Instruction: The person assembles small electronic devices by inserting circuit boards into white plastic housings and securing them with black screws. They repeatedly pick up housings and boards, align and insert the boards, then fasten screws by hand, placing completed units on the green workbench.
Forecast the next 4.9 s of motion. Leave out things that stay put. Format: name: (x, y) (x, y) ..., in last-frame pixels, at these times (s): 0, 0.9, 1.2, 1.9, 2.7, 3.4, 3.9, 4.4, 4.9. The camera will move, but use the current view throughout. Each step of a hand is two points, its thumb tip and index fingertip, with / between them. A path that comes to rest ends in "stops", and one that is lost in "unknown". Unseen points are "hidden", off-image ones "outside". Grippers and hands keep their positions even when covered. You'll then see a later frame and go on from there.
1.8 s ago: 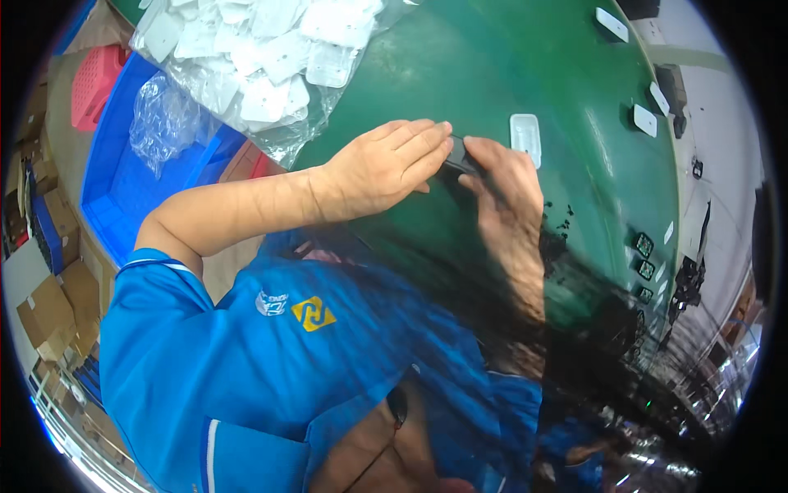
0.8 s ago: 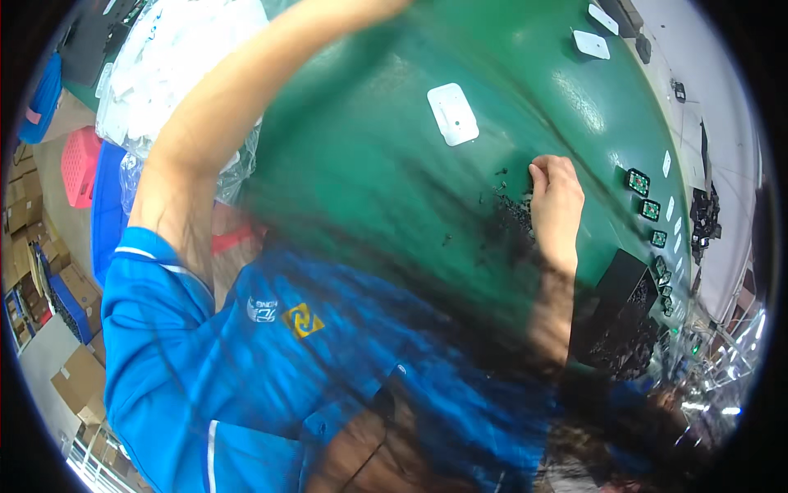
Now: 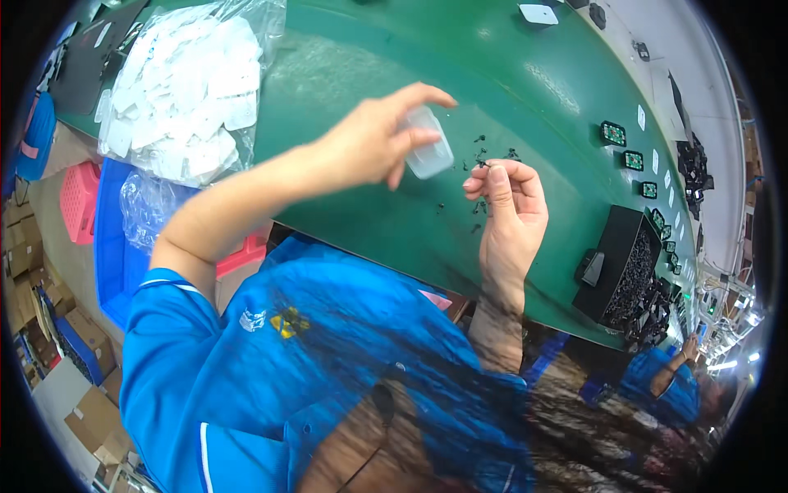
white plastic cover: (426, 142) (440, 155) (443, 163) (441, 176) (388, 116) (378, 107) hidden hidden hidden
black housing with circuit board: (613, 133) (613, 133) (613, 133) (613, 133) (590, 109) (469, 89) (376, 111) (386, 117) (396, 69)
small black screw: (483, 164) (437, 165) (442, 172) (433, 175) (411, 140) (395, 116) hidden hidden hidden
left hand: (432, 141)/(442, 121) (424, 170)/(427, 164) (425, 177)/(426, 171) (416, 173)/(433, 160) (390, 117)/(384, 87) (366, 126)/(385, 97) (338, 122)/(364, 88) (353, 138)/(377, 106) (372, 78)/(370, 56)
right hand: (493, 170)/(490, 167) (438, 171)/(450, 177) (436, 176)/(446, 184) (438, 184)/(452, 173) (583, 113)/(598, 107) (476, 102)/(483, 72) (400, 128)/(395, 90) (400, 134)/(393, 100) (447, 73)/(454, 52)

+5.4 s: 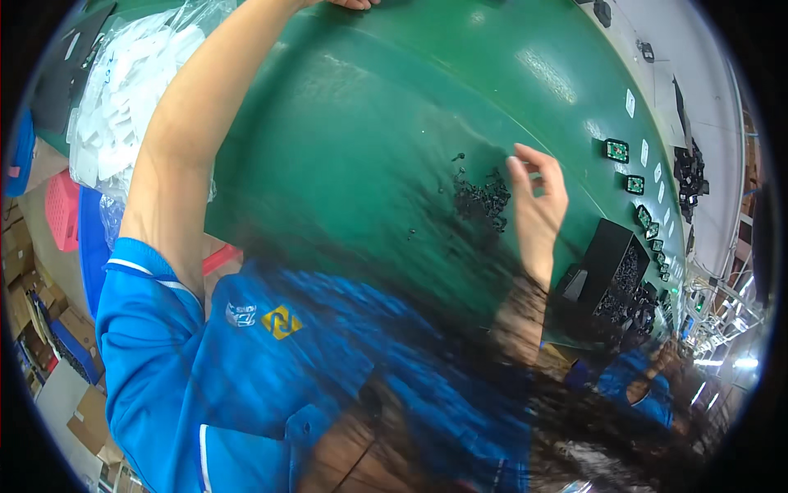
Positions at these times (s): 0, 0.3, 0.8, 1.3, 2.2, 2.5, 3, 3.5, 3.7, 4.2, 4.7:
white plastic cover: hidden hidden hidden hidden hidden (149, 110) (301, 167) (376, 191) (382, 180) (396, 188) (382, 189)
clear bag of white covers: (129, 111) (129, 111) (129, 111) (138, 126) (135, 145) (160, 124) stops
small black screw: hidden hidden hidden hidden (421, 147) (400, 155) (352, 177) (375, 195) (385, 193) hidden hidden
left hand: outside outside outside (154, 132)/(151, 115) (201, 100)/(177, 79) (174, 120)/(159, 102) (291, 180)/(284, 158) (359, 191)/(363, 193) (356, 187)/(364, 187) (367, 210)/(372, 199) (365, 208)/(364, 206)
right hand: (512, 161)/(519, 150) (459, 159)/(459, 148) (474, 159)/(467, 147) (476, 152)/(476, 145) (425, 151)/(432, 147) (402, 154)/(405, 150) (360, 187)/(367, 175) (386, 204)/(395, 200) (386, 209)/(400, 204) (384, 203)/(400, 213) (377, 204)/(394, 176)

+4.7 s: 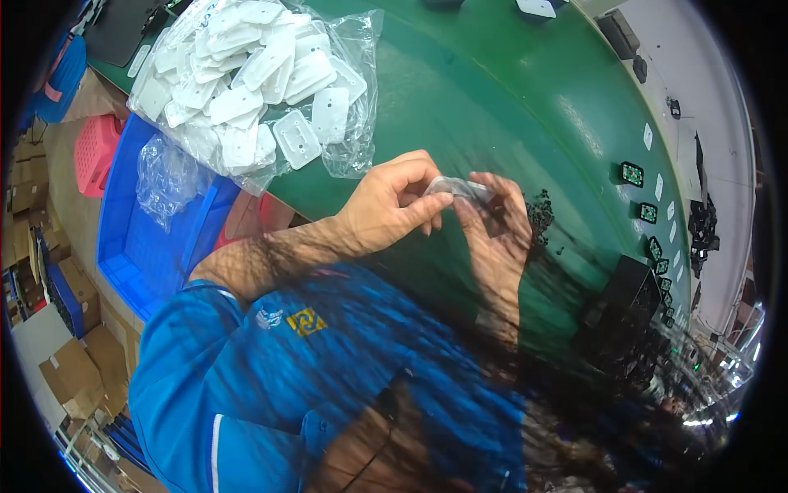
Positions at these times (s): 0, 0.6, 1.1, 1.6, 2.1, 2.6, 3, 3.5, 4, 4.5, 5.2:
white plastic cover: (459, 191) (460, 144) (444, 133) (456, 117) (441, 117) (470, 80) (489, 58) (506, 37) (490, 23) stops
black housing with circuit board: (630, 174) (630, 174) (624, 154) (521, 133) (473, 116) (443, 119) (470, 112) hidden hidden hidden (470, 27)
left hand: (446, 201)/(444, 201) (434, 118)/(441, 118) (446, 113)/(450, 99) (429, 133)/(449, 93) (415, 114)/(442, 83) (408, 134)/(441, 112) (445, 122)/(453, 97) (500, 33)/(487, 44) outside (335, 104)/(338, 76) (343, 88)/(344, 65)
right hand: (456, 201)/(474, 181) (520, 166)/(531, 150) (610, 159)/(624, 144) (520, 129)/(526, 122) (480, 140)/(488, 110) (459, 138)/(456, 111) (471, 108)/(469, 92) (579, 185)/(573, 175) (563, 194)/(557, 183) (574, 195)/(570, 184) (515, 204)/(521, 198)

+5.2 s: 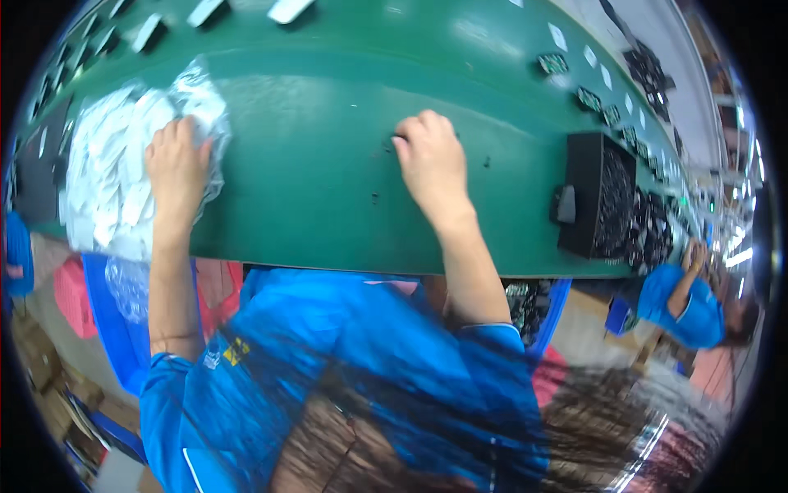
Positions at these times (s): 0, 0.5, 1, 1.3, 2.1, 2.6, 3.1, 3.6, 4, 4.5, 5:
white plastic cover: hidden (156, 94) (354, 151) (375, 172) (379, 150) (374, 148) (377, 159) (370, 158) (369, 158) (359, 140) (354, 148)
small black screw: hidden hidden hidden hidden (414, 159) (378, 153) (382, 165) hidden hidden hidden hidden
left hand: (202, 138)/(192, 121) (143, 99)/(138, 86) (334, 125)/(345, 110) (349, 137)/(358, 131) (362, 151)/(359, 138) (367, 166)/(371, 156) (368, 180)/(376, 170) (364, 162)/(364, 164) (358, 164)/(363, 164) (352, 143)/(360, 142) (352, 148)/(356, 149)
right hand: (402, 143)/(405, 134) (395, 114)/(400, 110) (387, 116)/(386, 120) (379, 144)/(387, 140) (418, 162)/(420, 165) (387, 169)/(394, 165) (384, 170)/(395, 174) (380, 170)/(394, 142) (368, 166)/(382, 159) (371, 148)/(377, 139) (364, 154)/(373, 143)

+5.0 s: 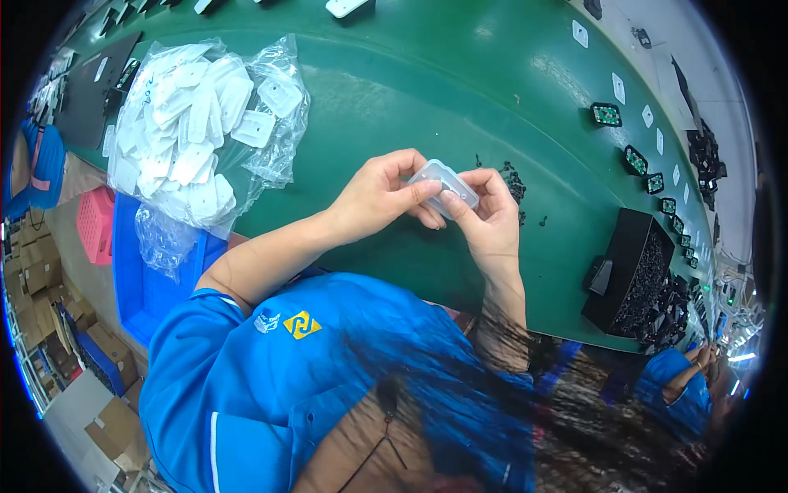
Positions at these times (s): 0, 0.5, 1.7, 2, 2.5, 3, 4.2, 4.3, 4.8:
white plastic cover: (443, 189) (448, 179) (419, 189) (344, 131) (305, 114) (344, 141) stops
black housing with circuit board: hidden hidden hidden hidden (535, 329) (565, 353) (434, 266) (433, 264) (429, 283)
small black screw: hidden hidden (413, 186) (345, 128) (316, 114) hidden (339, 138) stops
left hand: (437, 183)/(438, 183) (435, 182)/(433, 180) (390, 174)/(407, 165) (325, 114)/(331, 113) (299, 87)/(306, 85) (447, 252)/(466, 244) (421, 273)/(448, 234) (418, 262)/(447, 233) (415, 244)/(447, 275)
right hand: (446, 191)/(456, 182) (439, 201)/(454, 192) (419, 195)/(426, 179) (520, 215)/(545, 193) (527, 325)/(529, 339) (564, 346)/(586, 356) (445, 264)/(457, 257) (448, 269)/(455, 255) (448, 300)/(457, 277)

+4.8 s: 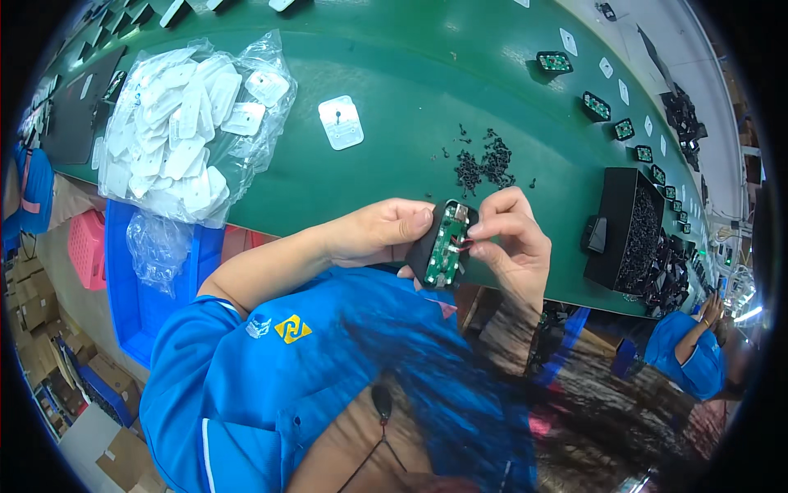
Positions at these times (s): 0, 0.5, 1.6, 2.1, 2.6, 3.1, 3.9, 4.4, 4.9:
white plastic cover: (341, 122) (341, 122) (341, 122) (341, 122) (351, 120) (369, 115) hidden hidden hidden
black housing with circuit board: (443, 244) (449, 223) (438, 225) (423, 224) (441, 88) (404, 91) (367, 117) (359, 112) (369, 117)
small black screw: (339, 116) (339, 116) (339, 116) (339, 116) (353, 111) (367, 108) hidden hidden hidden
left hand: (425, 204)/(458, 237) (438, 237)/(454, 194) (430, 259)/(448, 198) (405, 178)/(426, 186) (370, 138)/(343, 100) (357, 127)/(373, 88) (337, 139)/(358, 103) (336, 140)/(357, 98) (351, 131)/(362, 91)
right hand: (465, 257)/(471, 232) (455, 223)/(475, 218) (450, 234)/(463, 217) (440, 247)/(400, 176) (428, 101)/(451, 68) (417, 109)/(415, 75) (384, 132)/(370, 101) (375, 132)/(370, 105) (381, 118)/(377, 97)

